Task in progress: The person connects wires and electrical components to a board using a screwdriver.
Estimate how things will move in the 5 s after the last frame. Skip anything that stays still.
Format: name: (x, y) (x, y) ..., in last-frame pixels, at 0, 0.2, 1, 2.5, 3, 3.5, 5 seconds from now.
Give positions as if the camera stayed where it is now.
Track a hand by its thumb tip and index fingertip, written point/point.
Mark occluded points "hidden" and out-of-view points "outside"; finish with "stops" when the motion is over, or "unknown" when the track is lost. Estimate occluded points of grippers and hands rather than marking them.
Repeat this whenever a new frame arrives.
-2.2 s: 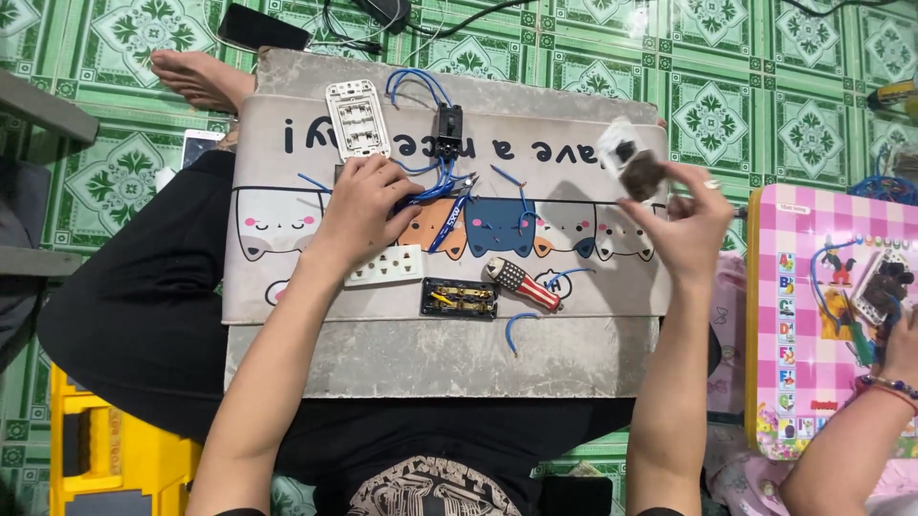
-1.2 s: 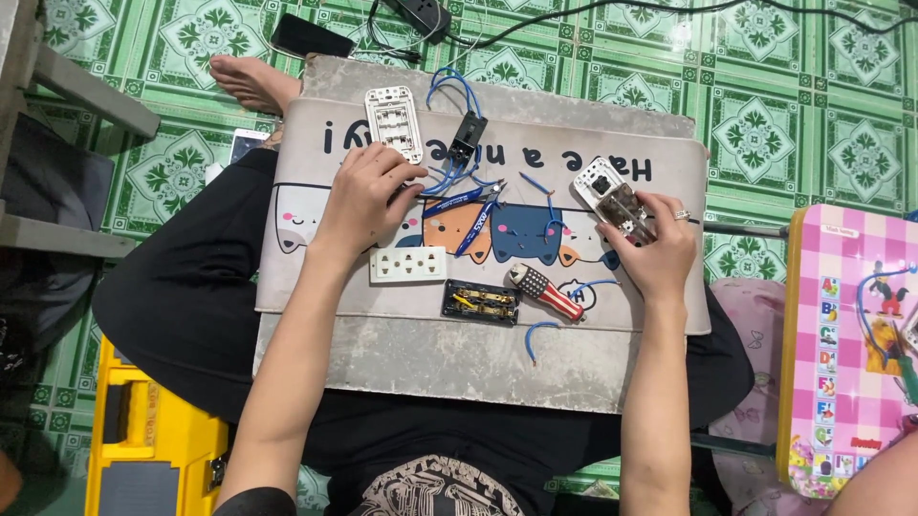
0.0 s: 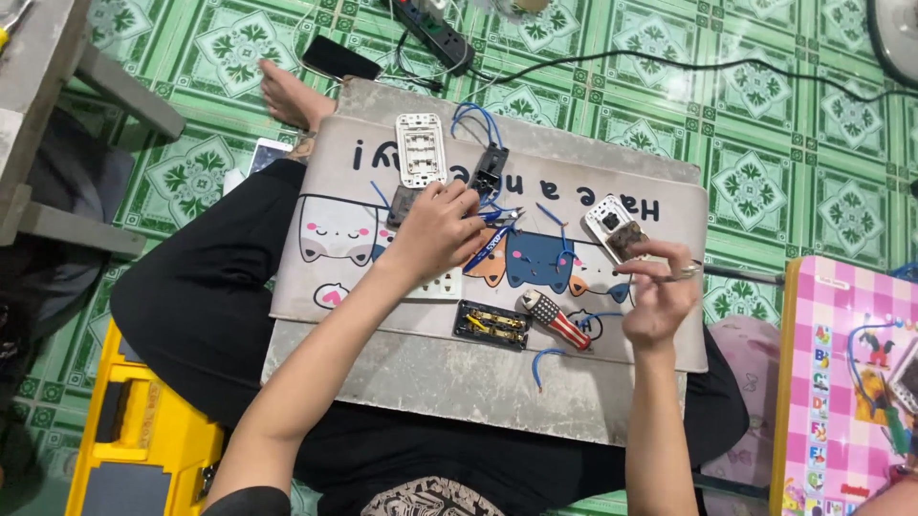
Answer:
metal screwdriver shaft: (660, 264) (607, 253) (566, 233) (566, 265) (561, 268) (572, 274) (563, 288)
left hand: (487, 237)/(474, 231) (487, 241)/(478, 227) (494, 245)/(495, 228) (506, 261)/(510, 253) (504, 260)/(507, 253) (519, 272)/(527, 261) (511, 302)/(540, 278)
right hand: (649, 275)/(618, 268) (579, 241)/(561, 239) (560, 227)/(546, 225) (575, 260)/(562, 258) (559, 262)/(545, 260) (573, 266)/(562, 264) (532, 290)/(529, 282)

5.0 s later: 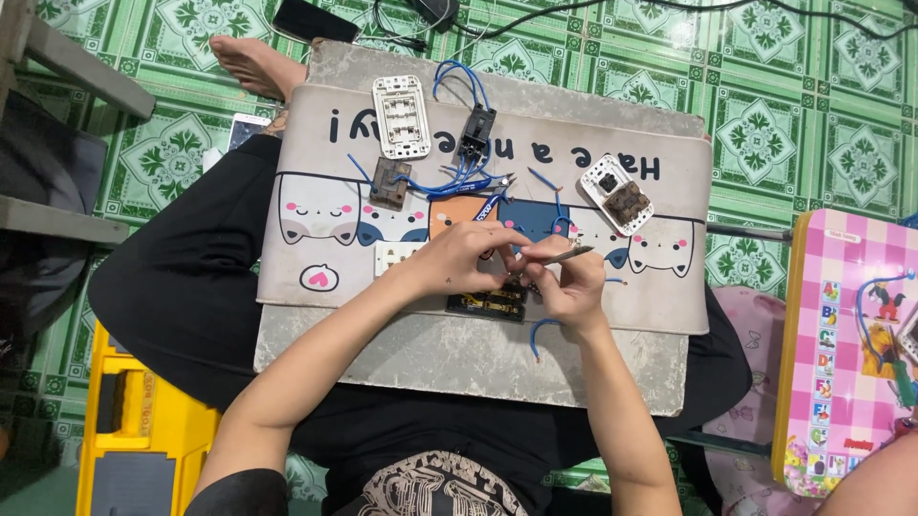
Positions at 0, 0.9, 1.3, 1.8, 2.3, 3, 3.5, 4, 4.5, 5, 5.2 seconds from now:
metal screwdriver shaft: (556, 258) (534, 268) (530, 266) (538, 265) (547, 262) (546, 264) (535, 266) (528, 270) (530, 272) stops
left hand: (504, 275)/(533, 249) (494, 291)/(531, 263) (496, 294)/(534, 265) (495, 297)/(540, 258) (499, 288)/(542, 241) (494, 287)/(542, 251) (493, 284)/(541, 252) (490, 285)/(534, 257) (488, 294)/(531, 262) (489, 291)/(524, 269) (489, 290)/(525, 270)
right hand: (524, 262)/(521, 254) (508, 275)/(506, 273) (508, 278)/(506, 275) (507, 274)/(506, 267) (518, 267)/(518, 260) (514, 269)/(516, 262) (509, 271)/(508, 266) (504, 272)/(501, 272) (504, 274)/(503, 275) (504, 279)/(504, 282) (504, 281)/(500, 286)

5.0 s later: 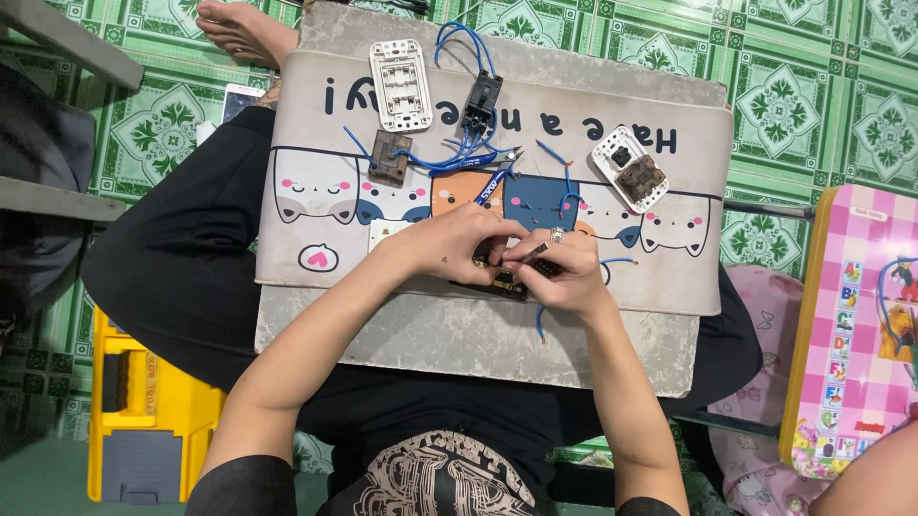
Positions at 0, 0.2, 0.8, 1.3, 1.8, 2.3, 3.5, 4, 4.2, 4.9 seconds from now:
metal screwdriver shaft: (529, 255) (531, 258) (537, 243) (542, 247) (557, 229) (560, 218) (557, 224) (551, 228) (550, 237) (546, 230)
black socket base with brass contacts: (491, 277) (490, 276) (494, 261) (497, 255) (503, 246) stops
left hand: (493, 271)/(530, 249) (493, 270)/(531, 250) (491, 249)/(506, 248) (501, 274)/(514, 242) (510, 266)/(516, 230) stops
right hand: (509, 260)/(509, 263) (509, 263)/(505, 267) (521, 250)/(508, 244) (513, 253)/(519, 248) (528, 233)/(526, 231) (531, 227)/(534, 218) (525, 227)/(528, 221) (532, 233)/(529, 230) (525, 228)/(533, 226) (528, 235)/(524, 224)

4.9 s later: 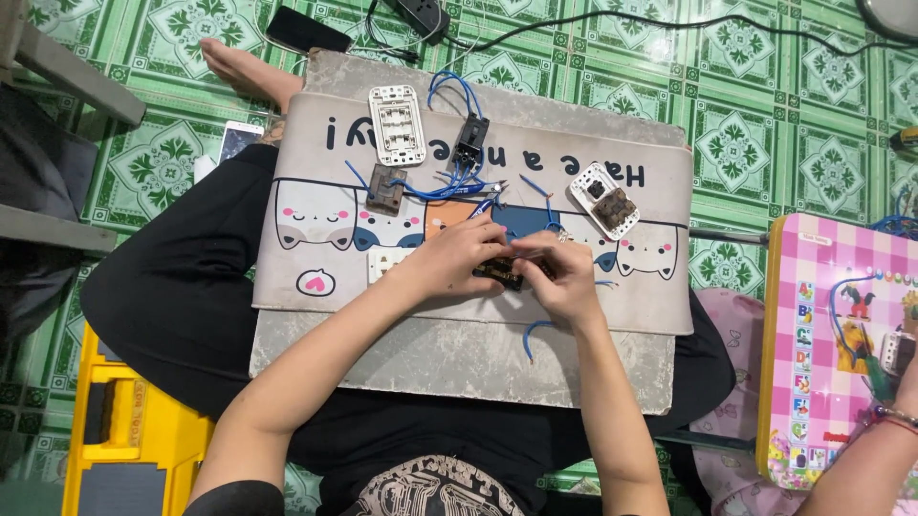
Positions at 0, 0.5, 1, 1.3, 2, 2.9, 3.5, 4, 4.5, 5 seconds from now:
metal screwdriver shaft: (532, 252) (544, 243) (548, 242) (547, 247) (548, 251) (537, 251) stops

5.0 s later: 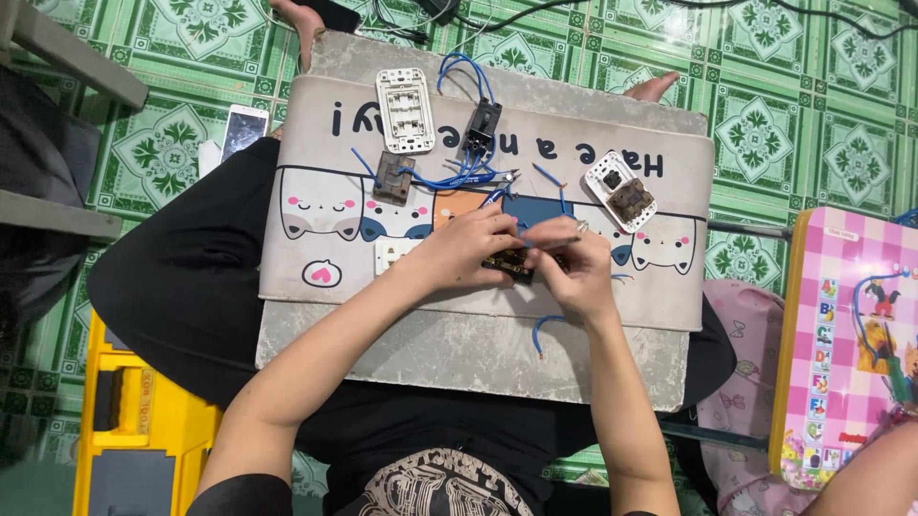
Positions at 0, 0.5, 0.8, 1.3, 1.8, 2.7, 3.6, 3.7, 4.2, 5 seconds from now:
metal screwdriver shaft: (552, 244) (545, 253) (478, 292) (494, 339) (627, 278) (627, 323) (507, 375) (507, 381) (546, 328) (596, 262)
American flag screwdriver handle: hidden hidden hidden (566, 264) (566, 264) (582, 286) (443, 367) (443, 372) (457, 379) (547, 221)
left hand: (511, 282)/(514, 246) (510, 280)/(513, 245) (507, 277)/(502, 249) (508, 276)/(516, 242) (506, 284)/(527, 240) (610, 302)/(626, 297) (475, 376)/(496, 360) (475, 378)/(493, 365) (485, 381)/(518, 360) (492, 280)/(503, 248)
right hand: (526, 243)/(526, 239) (513, 260)/(530, 243) (512, 261)/(507, 253) (512, 309)/(499, 310) (644, 277)/(629, 267) (640, 332)/(644, 328) (522, 373)/(521, 364) (522, 378)/(521, 366) (509, 380)/(514, 376) (587, 253)/(591, 247)

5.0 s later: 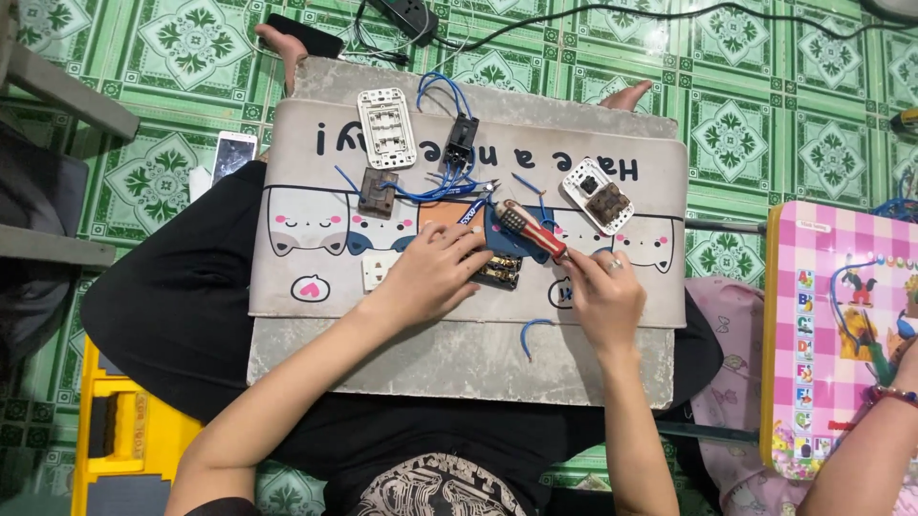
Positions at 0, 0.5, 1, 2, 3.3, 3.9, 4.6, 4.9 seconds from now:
metal screwdriver shaft: (578, 268) (587, 276) (589, 272) (597, 283) hidden (596, 286) (602, 291) (602, 291)
black socket base with brass contacts: (486, 269) (492, 268) (471, 256) (478, 258) (461, 255) (481, 271) stops
short blue wire: (582, 285) (576, 288) (563, 259) (544, 256) (559, 243) (546, 252) (531, 262) (526, 263)
left hand: (479, 289)/(488, 258) (492, 287)/(505, 248) (480, 271)/(479, 211) (488, 283)/(492, 226) (470, 273)/(477, 228) (488, 291)/(501, 248) stops
right hand: (569, 260)/(573, 254) (577, 297)/(573, 297) (569, 246)/(563, 230) (538, 258)/(542, 248) (565, 246)/(571, 228) (551, 246)/(547, 243) (529, 263)/(524, 266) (518, 269)/(523, 263)

